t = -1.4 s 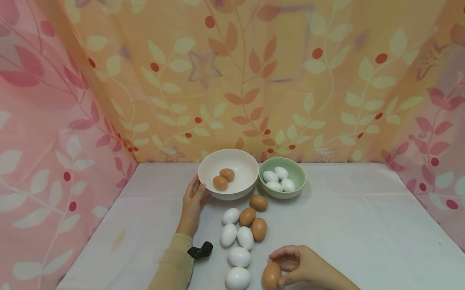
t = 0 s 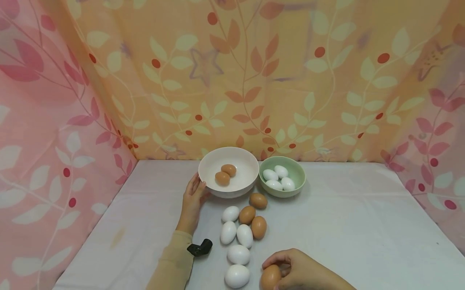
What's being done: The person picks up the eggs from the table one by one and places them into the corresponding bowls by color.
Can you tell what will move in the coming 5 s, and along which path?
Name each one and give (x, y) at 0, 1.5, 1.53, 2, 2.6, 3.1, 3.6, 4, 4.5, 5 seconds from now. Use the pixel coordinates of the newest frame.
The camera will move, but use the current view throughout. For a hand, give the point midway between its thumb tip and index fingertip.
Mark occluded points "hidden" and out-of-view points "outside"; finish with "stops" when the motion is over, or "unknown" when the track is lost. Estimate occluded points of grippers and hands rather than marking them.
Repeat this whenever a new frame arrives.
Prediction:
brown egg: (271, 277) (245, 196) (243, 195) (226, 180) (219, 176) (218, 179) (219, 182) (221, 184) (226, 185) (233, 181)
right hand: (269, 283) (241, 195) (240, 194) (223, 177) (215, 174) (215, 177) (214, 181) (214, 184) (216, 184) (224, 176)

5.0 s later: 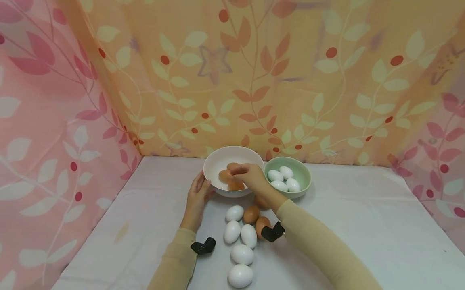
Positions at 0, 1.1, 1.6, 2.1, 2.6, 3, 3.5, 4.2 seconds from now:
white egg: (240, 275) (240, 275) (240, 275) (240, 275) (240, 275) (239, 278) (237, 283) (257, 234)
right hand: (230, 175) (252, 233) (246, 251) (242, 269) (239, 278) (238, 282) (234, 285) (255, 233)

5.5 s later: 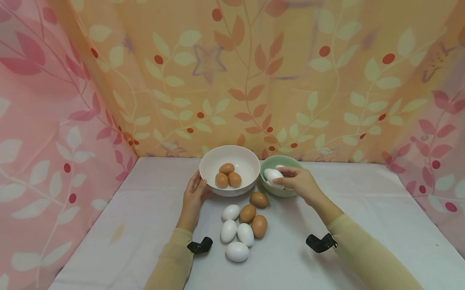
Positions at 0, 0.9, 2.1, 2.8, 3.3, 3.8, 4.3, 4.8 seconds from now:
right hand: (274, 175) (268, 172) (266, 194) (251, 224) (241, 240) (236, 247) (234, 254) (233, 259)

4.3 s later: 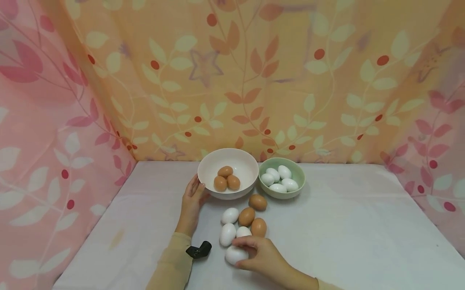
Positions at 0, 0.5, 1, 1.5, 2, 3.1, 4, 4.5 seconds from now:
white egg: (236, 255) (236, 258) (235, 262) (236, 255) (248, 236) (269, 205) (281, 183) (282, 173)
right hand: (232, 257) (232, 262) (231, 265) (231, 256) (245, 236) (267, 205) (280, 182) (281, 171)

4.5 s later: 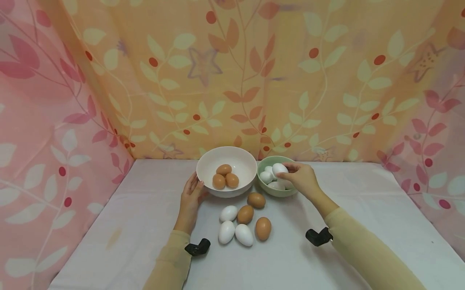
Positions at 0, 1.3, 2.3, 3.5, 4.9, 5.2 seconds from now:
brown egg: (263, 228) (263, 228) (263, 228) (262, 228) (248, 195) (234, 181)
right hand: (279, 169) (276, 175) (265, 218) (259, 226) (244, 194) (231, 179)

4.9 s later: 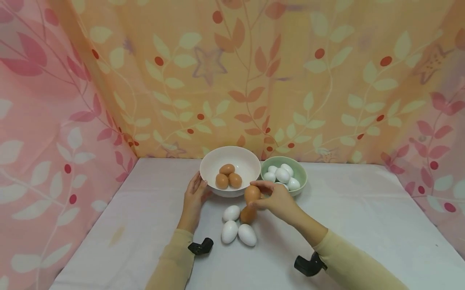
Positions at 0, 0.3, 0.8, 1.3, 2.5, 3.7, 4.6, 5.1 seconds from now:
brown egg: (252, 195) (238, 181) (230, 173) (223, 168) (219, 175) (221, 178) stops
right hand: (248, 194) (235, 179) (227, 170) (218, 166) (214, 174) (231, 185) (249, 220) (250, 228)

